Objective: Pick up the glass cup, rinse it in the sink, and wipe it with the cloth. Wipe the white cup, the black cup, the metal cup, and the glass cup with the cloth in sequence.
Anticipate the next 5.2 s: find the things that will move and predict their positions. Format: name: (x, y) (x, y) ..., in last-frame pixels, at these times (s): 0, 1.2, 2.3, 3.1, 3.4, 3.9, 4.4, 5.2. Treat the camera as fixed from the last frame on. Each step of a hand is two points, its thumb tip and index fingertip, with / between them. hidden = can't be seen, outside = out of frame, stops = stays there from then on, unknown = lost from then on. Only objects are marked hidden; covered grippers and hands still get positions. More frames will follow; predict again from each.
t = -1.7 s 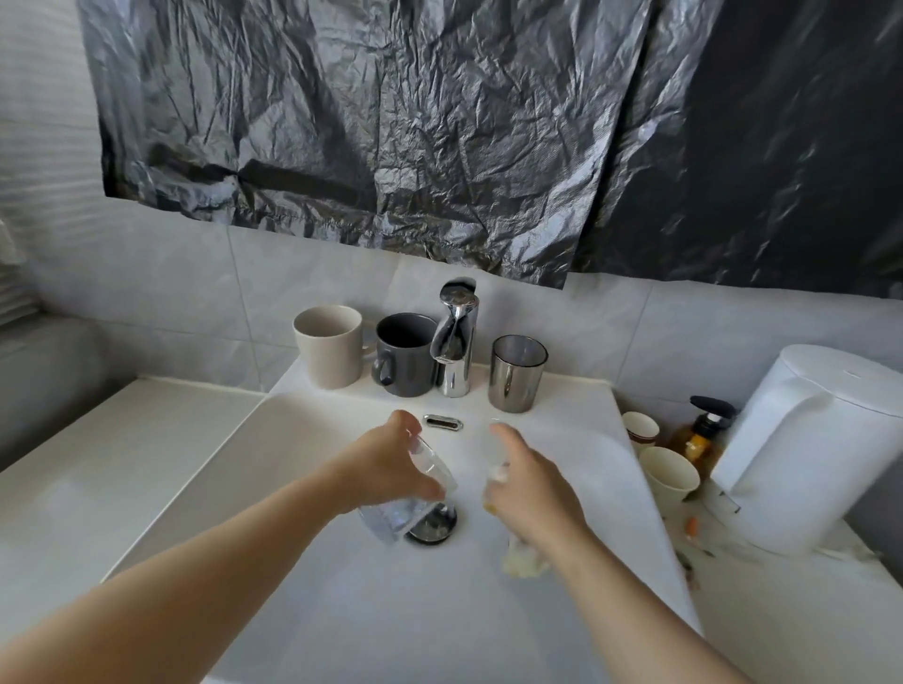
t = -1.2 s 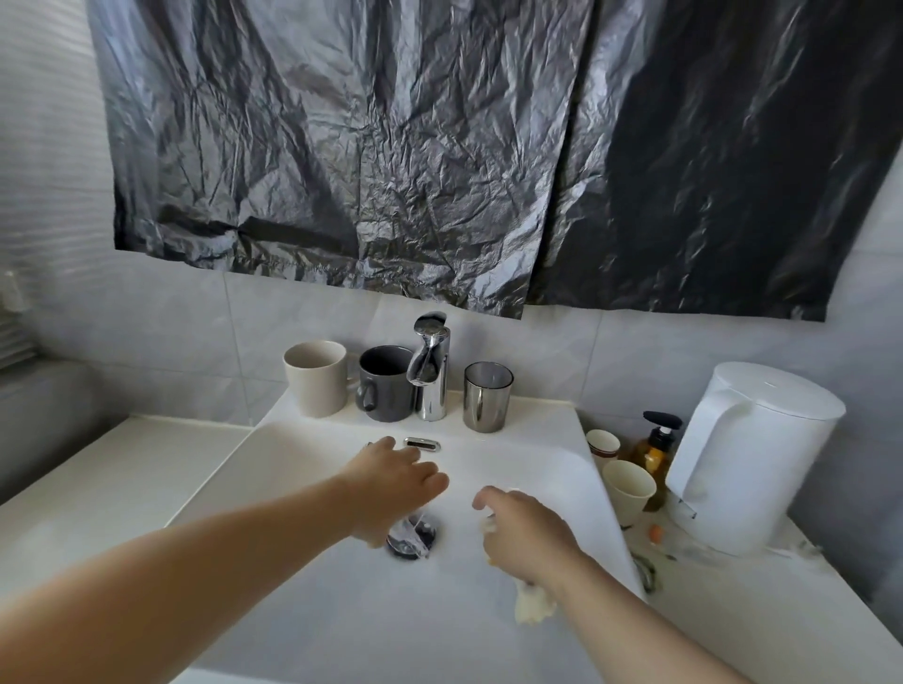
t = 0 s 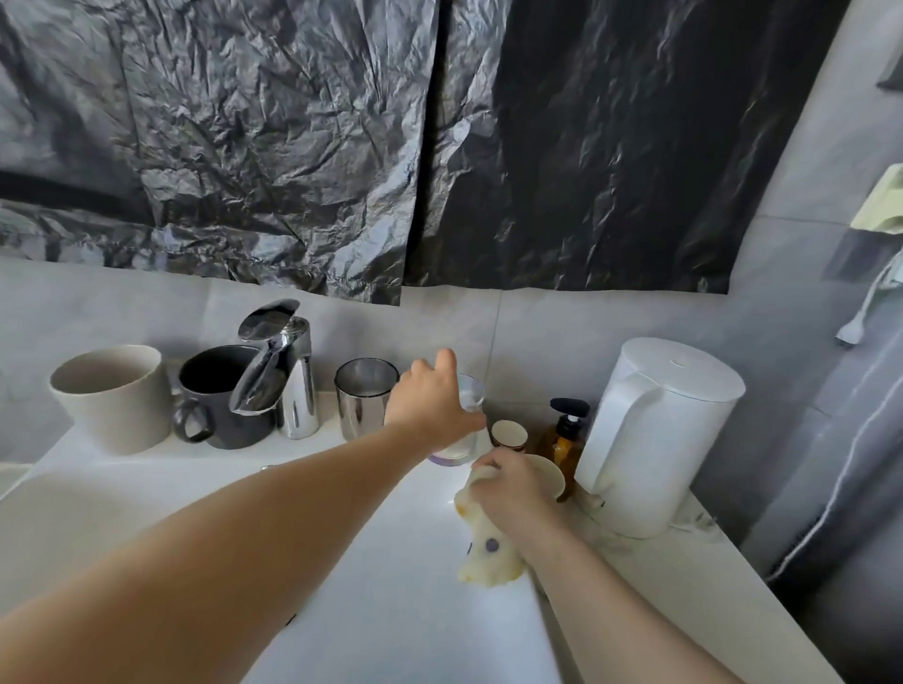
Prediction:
clear iridescent glass cup: (459, 426) (442, 404) stops
cream polka-dot cloth: (488, 542) (351, 562) (344, 551) (339, 565) (338, 571) hidden hidden hidden
left hand: (480, 412)/(446, 373) (334, 508)/(357, 518) (336, 514)/(352, 535) (313, 495)/(307, 539) (339, 490)/(329, 524) (328, 491)/(344, 529) (346, 484)/(328, 525) (338, 640)/(343, 617)
right hand: (482, 479)/(469, 467) (350, 508)/(359, 503) (335, 511)/(363, 507) (359, 521)/(343, 557) (358, 500)/(347, 532) (316, 500)/(328, 525) (359, 521)/(338, 563) (369, 634)/(332, 552)

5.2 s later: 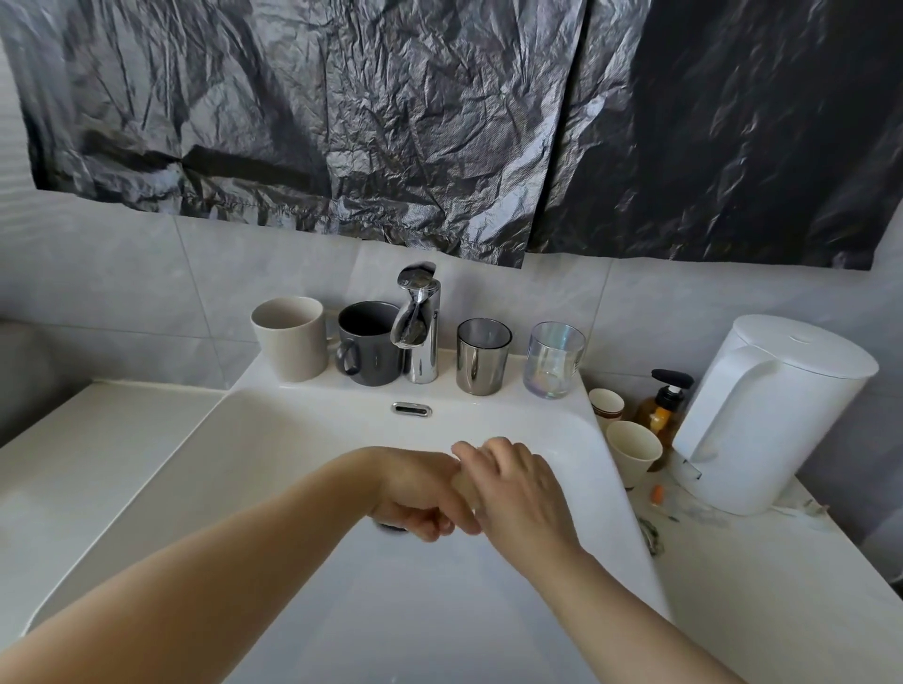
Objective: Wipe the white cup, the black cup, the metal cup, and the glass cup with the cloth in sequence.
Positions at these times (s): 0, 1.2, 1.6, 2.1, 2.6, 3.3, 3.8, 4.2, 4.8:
cream polka-dot cloth: hidden (466, 499) (452, 467) (445, 479) (437, 498) (437, 491) (431, 482) (460, 520) (485, 489)
left hand: (473, 527)/(478, 510) (443, 511)/(440, 476) (421, 442)/(422, 464) (456, 436)/(442, 433) (432, 437)/(424, 429) (413, 418)/(404, 425) (376, 398)/(374, 409) (478, 458)/(465, 460) (457, 450)/(467, 442)
right hand: (489, 537)/(461, 467) (447, 521)/(462, 511) (467, 488)/(469, 460) (443, 471)/(449, 444) (460, 452)/(464, 452) (466, 459)/(518, 477) (497, 461)/(506, 475) (497, 428)/(468, 448) (494, 460)/(477, 440)

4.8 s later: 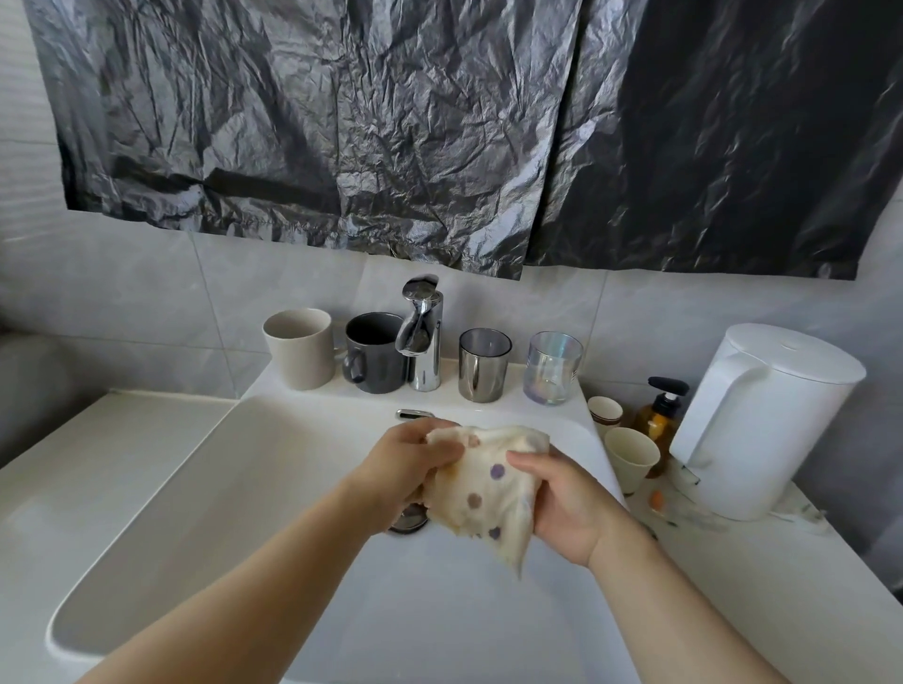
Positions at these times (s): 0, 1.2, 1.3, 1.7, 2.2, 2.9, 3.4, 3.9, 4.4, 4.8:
cream polka-dot cloth: (485, 489) (340, 467) (333, 462) (324, 454) (321, 468) (301, 576) (287, 569) (279, 580) (288, 602) (280, 576)
white ceramic mug: (301, 348) (301, 348) (301, 348) (298, 344) (253, 379) (244, 517) (219, 544) (216, 541) (223, 546) (216, 539)
left hand: (459, 452)/(468, 444) (273, 402)/(273, 393) (274, 383)/(268, 370) (312, 351)/(291, 327) (262, 378)/(266, 357) (241, 493)/(262, 462) (214, 518)/(240, 482) (220, 510)/(225, 481) (219, 515)/(233, 488) (215, 509)/(226, 483)
right hand: (493, 461)/(477, 443) (351, 427)/(347, 433) (346, 423)/(342, 427) (343, 420)/(331, 422) (341, 433)/(327, 433) (317, 503)/(309, 476) (299, 533)/(278, 492) (281, 536)/(271, 503) (300, 523)/(290, 515) (281, 511)/(275, 501)

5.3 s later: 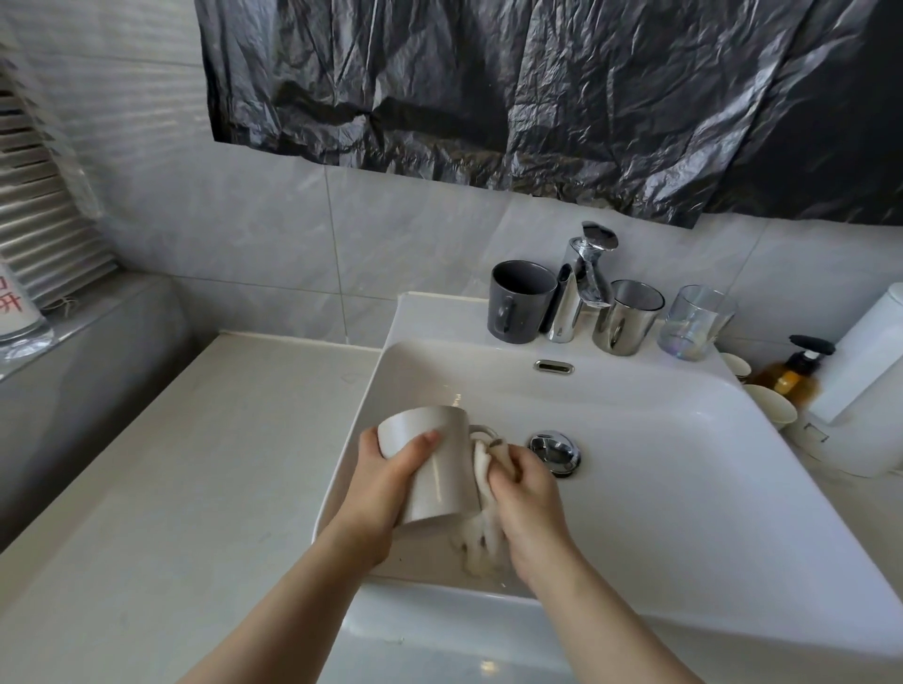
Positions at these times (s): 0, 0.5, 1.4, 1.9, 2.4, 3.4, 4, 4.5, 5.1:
cream polka-dot cloth: (485, 508) (502, 497) (474, 409) (462, 459) (470, 488) (492, 493) (501, 469) (472, 465) (511, 480)
white ceramic mug: (427, 465) (451, 468) (455, 444) (429, 469) (429, 471) (453, 473) (465, 460) (448, 451) (472, 460)
left hand: (444, 435)/(412, 425) (456, 434)/(421, 420) (438, 396)/(473, 404) (429, 414)/(451, 433) (442, 419)/(436, 445) (452, 411)/(431, 432) (456, 432)/(436, 417) (437, 410)/(427, 423) (450, 431)/(452, 421)
right hand: (480, 456)/(478, 461) (504, 443)/(499, 441) (475, 375)/(451, 363) (450, 429)/(441, 405) (454, 427)/(443, 426) (485, 419)/(446, 443) (491, 406)/(464, 420) (471, 417)/(473, 399) (506, 416)/(482, 415)

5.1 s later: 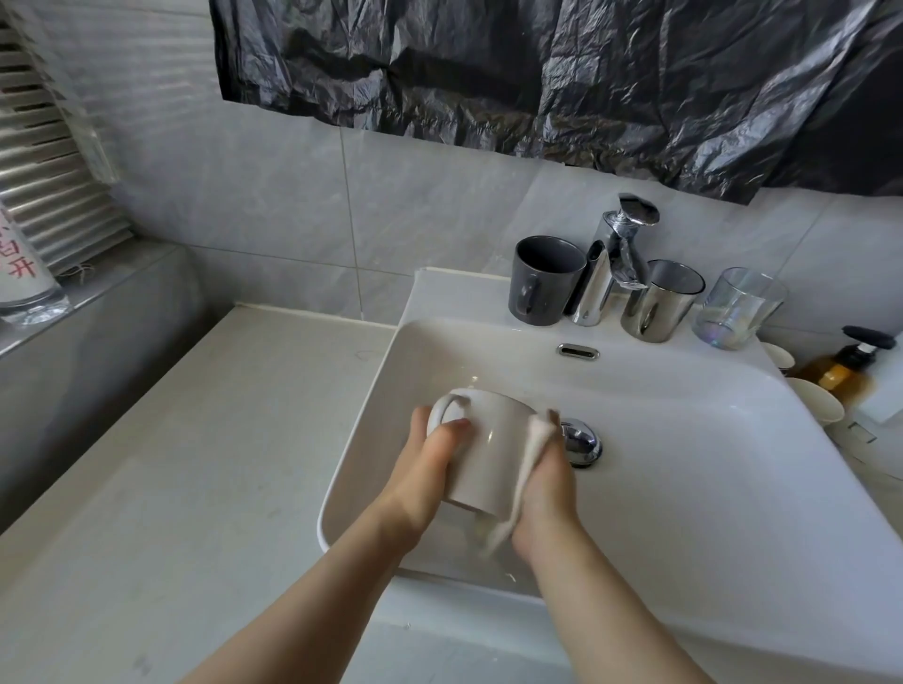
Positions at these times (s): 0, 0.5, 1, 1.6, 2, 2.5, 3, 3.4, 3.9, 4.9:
cream polka-dot cloth: (528, 472) (498, 455) (534, 495) (492, 458) (492, 456) (531, 475) (484, 463) (518, 465) (478, 455) (494, 461)
white ceramic mug: (487, 451) (472, 436) (496, 449) (468, 437) (469, 446) (486, 451) (457, 458) (475, 466) (448, 442) (459, 445)
left hand: (464, 419)/(466, 408) (444, 386)/(461, 406) (450, 393)/(475, 421) (471, 400)/(443, 392) (482, 410)/(446, 402) (473, 407)/(452, 401) (489, 409)/(469, 406) (474, 394)/(468, 413) (468, 402)/(467, 401) (466, 404)/(466, 398)
right hand: (525, 404)/(499, 402) (510, 398)/(504, 384) (523, 406)/(494, 415) (502, 407)/(517, 378) (495, 409)/(503, 391) (532, 397)/(488, 402) (487, 416)/(502, 377) (532, 389)/(480, 408) (483, 403)/(492, 381) (503, 405)/(485, 388)

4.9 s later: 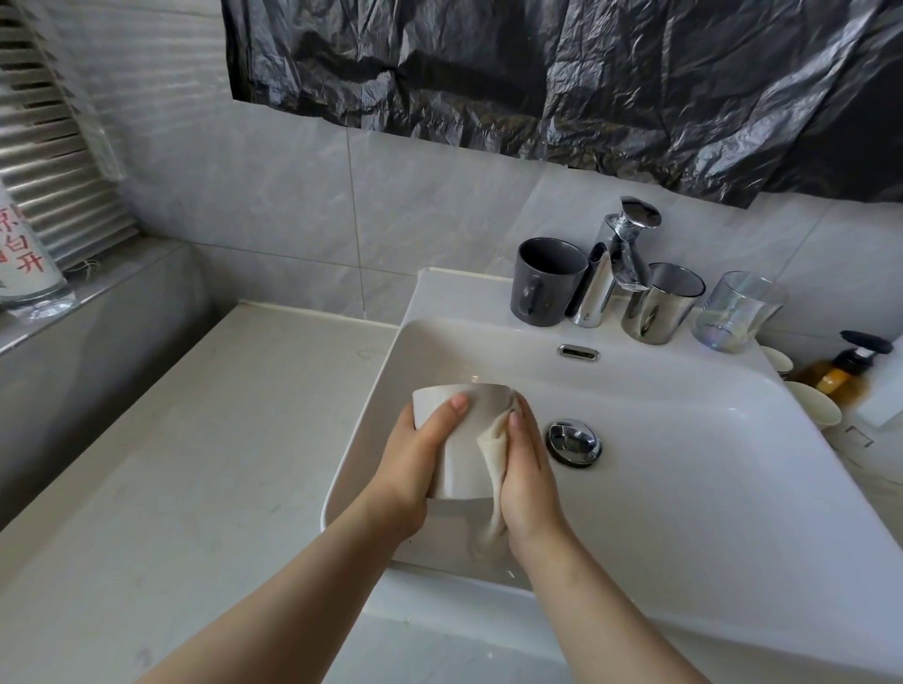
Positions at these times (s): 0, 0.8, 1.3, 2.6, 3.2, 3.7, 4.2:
cream polka-dot cloth: (495, 458) (514, 492) (487, 440) (534, 428) (550, 451) (518, 472) (550, 444)
white ceramic mug: (461, 441) (484, 435) (455, 467) (487, 488) (495, 450) (461, 453) (465, 445)
left hand: (469, 401)/(468, 396) (494, 414)/(479, 395) (457, 423)/(470, 431) (496, 478)/(484, 415) (536, 430)/(456, 380) (500, 437)/(449, 403) (482, 427)/(456, 425)
right hand: (505, 403)/(487, 387) (514, 417)/(478, 411) (485, 423)/(497, 385) (548, 411)/(517, 416) (570, 409)/(545, 412) (531, 410)/(505, 421) (599, 407)/(563, 395)

